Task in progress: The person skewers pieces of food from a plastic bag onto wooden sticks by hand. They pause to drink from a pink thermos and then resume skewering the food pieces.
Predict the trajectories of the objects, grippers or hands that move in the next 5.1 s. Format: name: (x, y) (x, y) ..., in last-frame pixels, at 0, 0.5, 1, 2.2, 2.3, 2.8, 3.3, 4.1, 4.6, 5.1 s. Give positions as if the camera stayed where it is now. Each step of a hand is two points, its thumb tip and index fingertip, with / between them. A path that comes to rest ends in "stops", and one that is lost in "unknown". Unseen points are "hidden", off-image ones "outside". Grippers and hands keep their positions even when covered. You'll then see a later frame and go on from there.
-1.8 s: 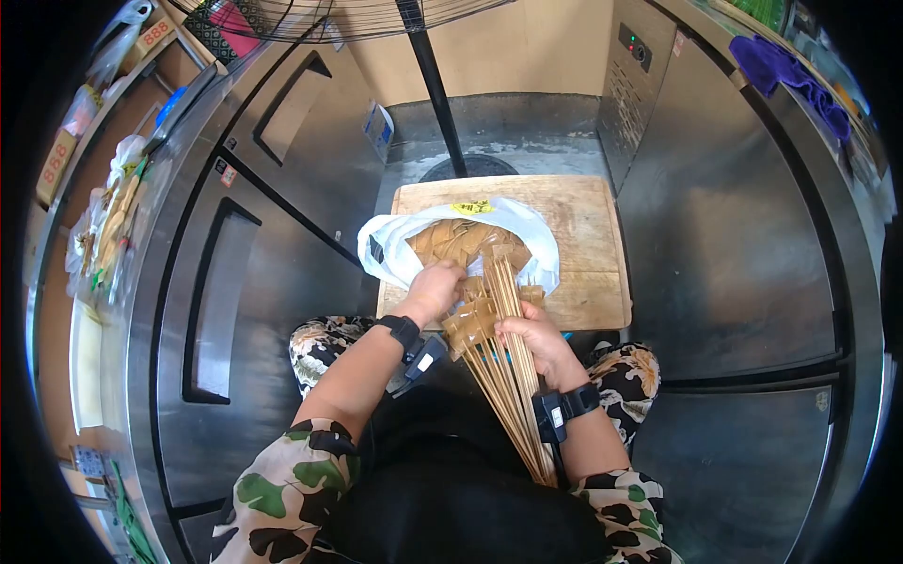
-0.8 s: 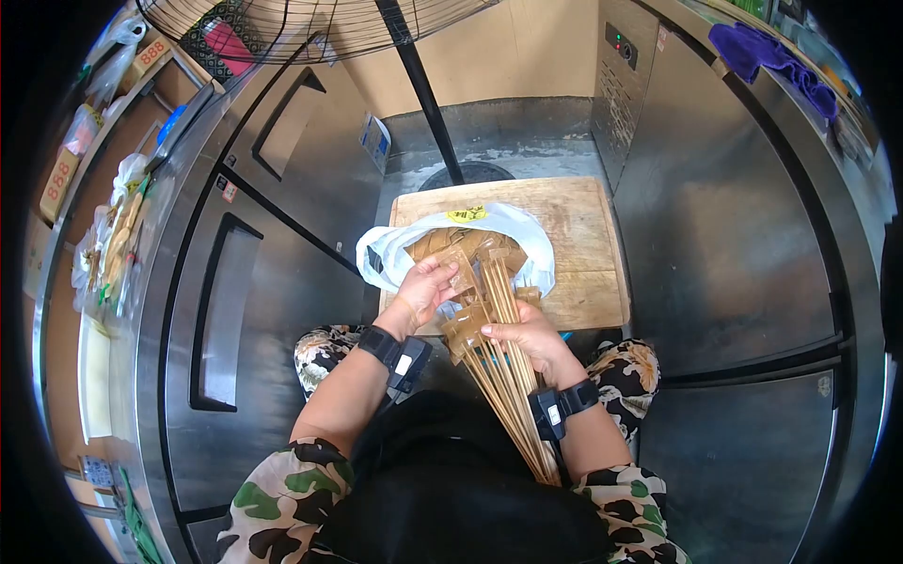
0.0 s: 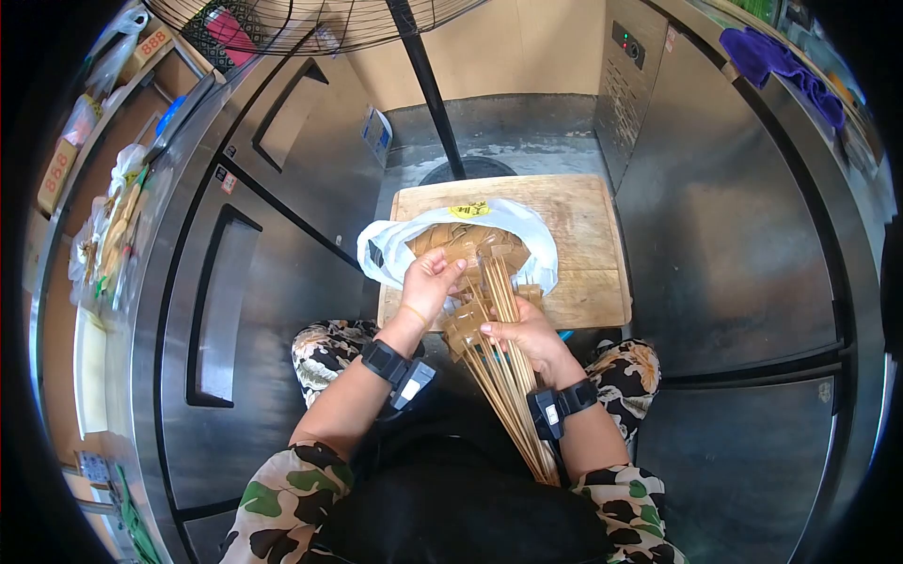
brown tofu skin piece: (461, 259) (472, 273) (472, 274) (468, 290) (470, 289) (470, 288) hidden hidden hidden hidden
brown tofu skin piece: hidden hidden hidden hidden hidden hidden (434, 262) (460, 254) (459, 257) (473, 273)
left hand: (465, 263)/(465, 256) (462, 263)/(465, 260) (464, 270)/(467, 265) (451, 287)/(451, 279) (451, 290)/(453, 279) (452, 291)/(454, 285) (431, 266)/(428, 262) (463, 256)/(466, 253) (460, 257)/(460, 258) (468, 277)/(468, 278)

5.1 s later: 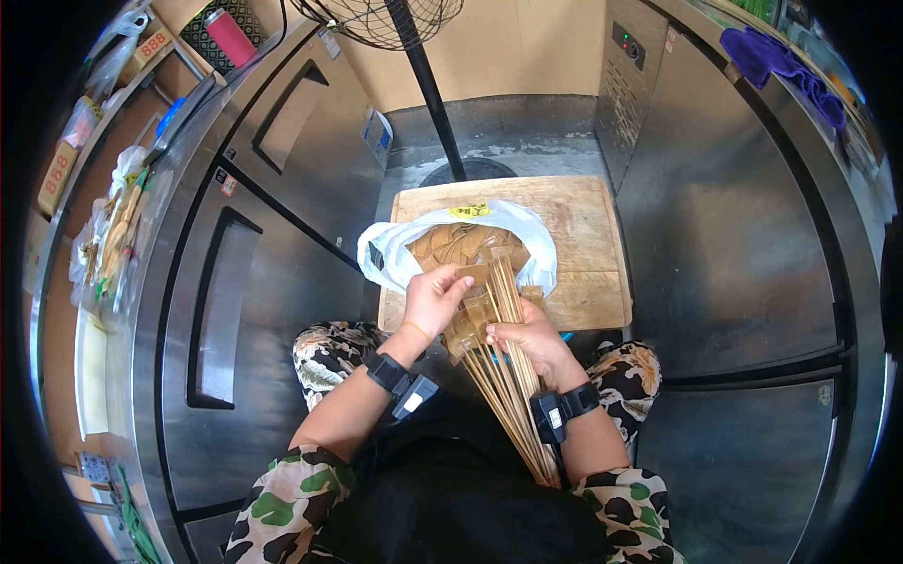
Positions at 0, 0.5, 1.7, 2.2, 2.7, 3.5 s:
bundle of wooden skewers: (514, 369) (513, 368) (512, 371) (512, 371) (504, 365) (494, 367)
brown tofu skin piece: (473, 275) (473, 284) (481, 302) (482, 304) hidden hidden
left hand: (468, 279)/(468, 280) (464, 274)/(470, 274) (491, 308)/(475, 282) (495, 311)/(482, 307) (497, 309)/(494, 318) (471, 376)/(483, 383)
right hand: (487, 327)/(490, 306) (488, 328)/(489, 305) (497, 329)/(495, 307) (497, 339)/(496, 314) (491, 340)/(498, 308) (484, 414)/(516, 360)

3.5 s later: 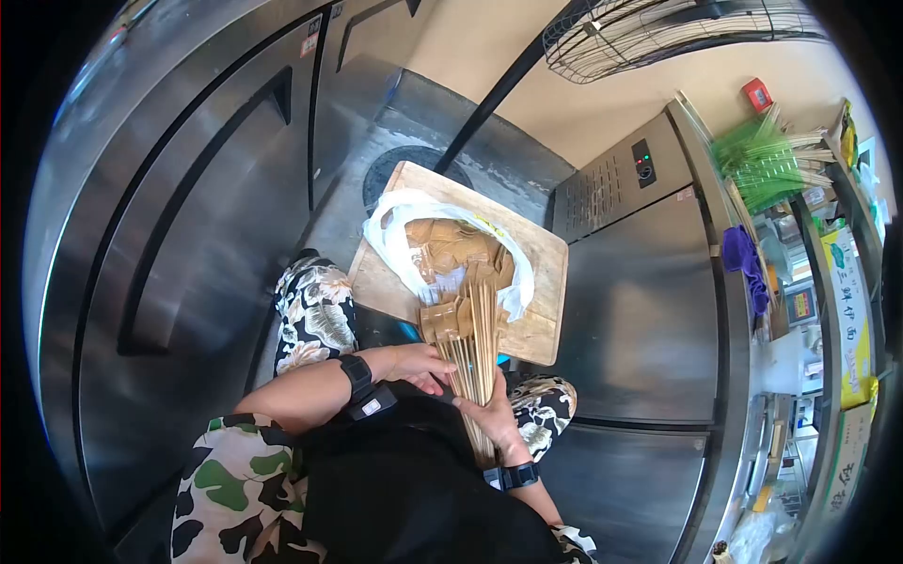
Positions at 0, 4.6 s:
bundle of wooden skewers: (473, 364) (459, 317)

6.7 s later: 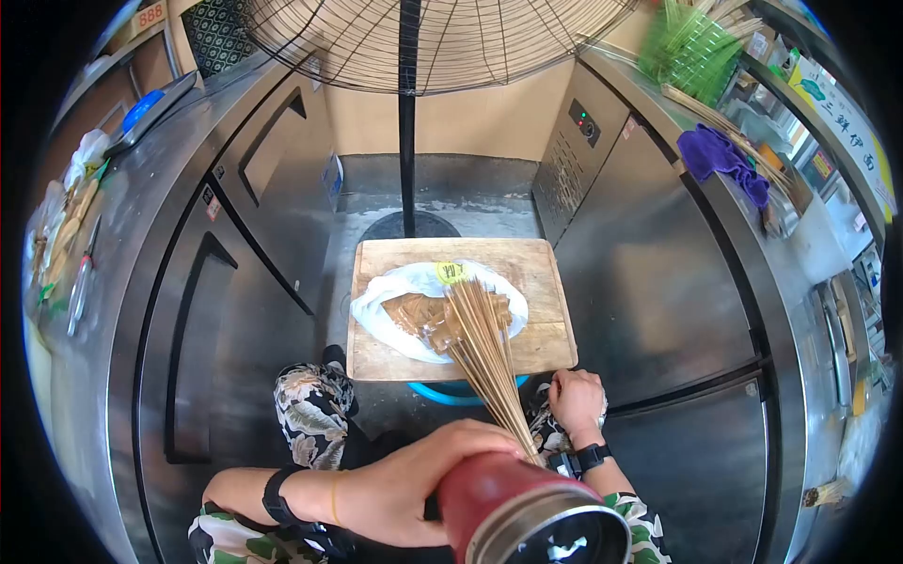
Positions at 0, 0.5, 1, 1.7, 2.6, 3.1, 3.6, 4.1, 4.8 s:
pink thermos: (519, 519) (501, 537) (490, 544) (470, 530) (485, 529) (472, 541) (460, 544) (444, 543) (469, 500)
left hand: (474, 543)/(518, 445) outside/(510, 474) (463, 561)/(503, 477) (441, 552)/(468, 458) (449, 548)/(474, 458) (447, 555)/(471, 477) outside/(461, 479) (429, 556)/(443, 465) (425, 523)/(438, 431)

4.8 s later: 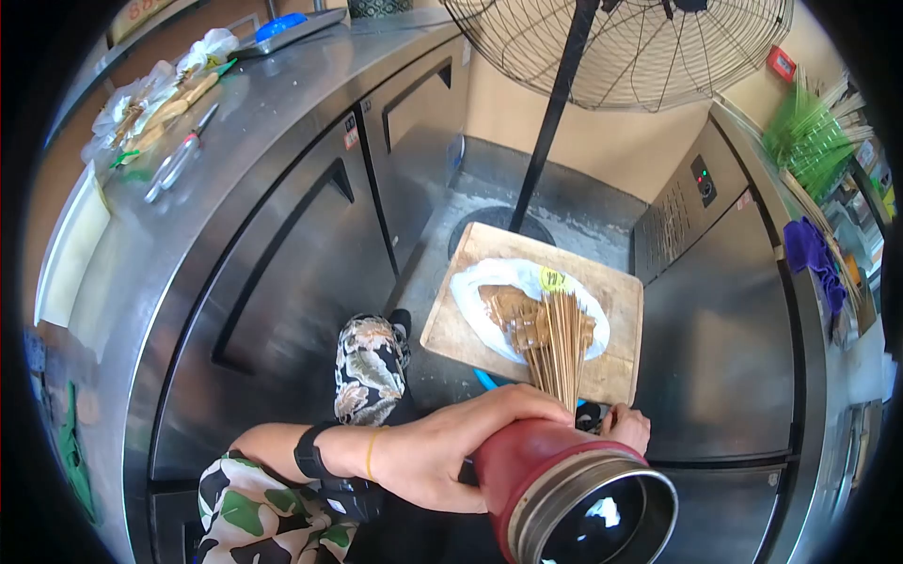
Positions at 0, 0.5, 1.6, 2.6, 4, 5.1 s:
pink thermos: (567, 489) (551, 505) (542, 521) (553, 523) (686, 376) (868, 352)
left hand: (507, 504)/(568, 416) (504, 525)/(576, 436) (505, 552)/(575, 453) (509, 524)/(578, 441) (611, 446)/(640, 339) (407, 298)/(419, 282)
right hand: (614, 413)/(617, 415) (614, 415)/(616, 416) (613, 416)/(616, 416) (613, 415)/(616, 415) (695, 459)/(735, 367) (875, 337)/(883, 346)

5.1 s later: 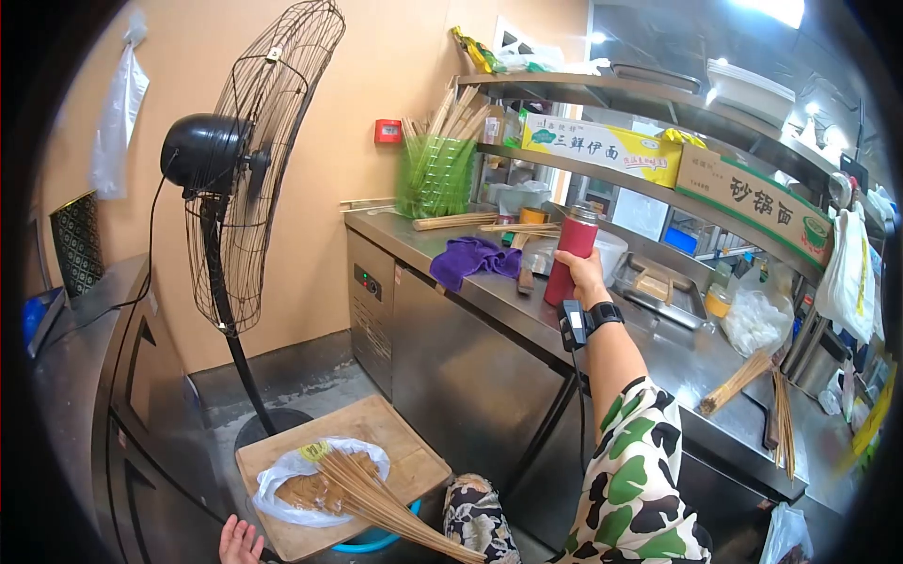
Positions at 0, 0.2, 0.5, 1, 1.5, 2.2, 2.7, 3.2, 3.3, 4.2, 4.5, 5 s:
pink thermos: (571, 257) (567, 255) (553, 262) (540, 295) stops
left hand: (237, 532)/(235, 517) (240, 533)/(236, 517) (235, 522)/(234, 508) (237, 519)/(237, 506) (277, 517)/(273, 504) (343, 484)/(334, 473) (349, 483)/(341, 476) (350, 483)/(348, 469) (350, 485)/(350, 469) (350, 488)/(350, 473) (351, 488)/(350, 473) (324, 485)/(322, 478)
right hand: (555, 252)/(573, 244) (553, 250)/(573, 242) (532, 280)/(549, 264) (358, 500)/(355, 473) (355, 489)/(359, 462) (361, 477)/(356, 469) (367, 471)/(361, 468) (362, 478)/(365, 459) (363, 480)/(366, 463) (364, 478)/(363, 463) (362, 475)/(360, 464) (365, 454)/(361, 455)

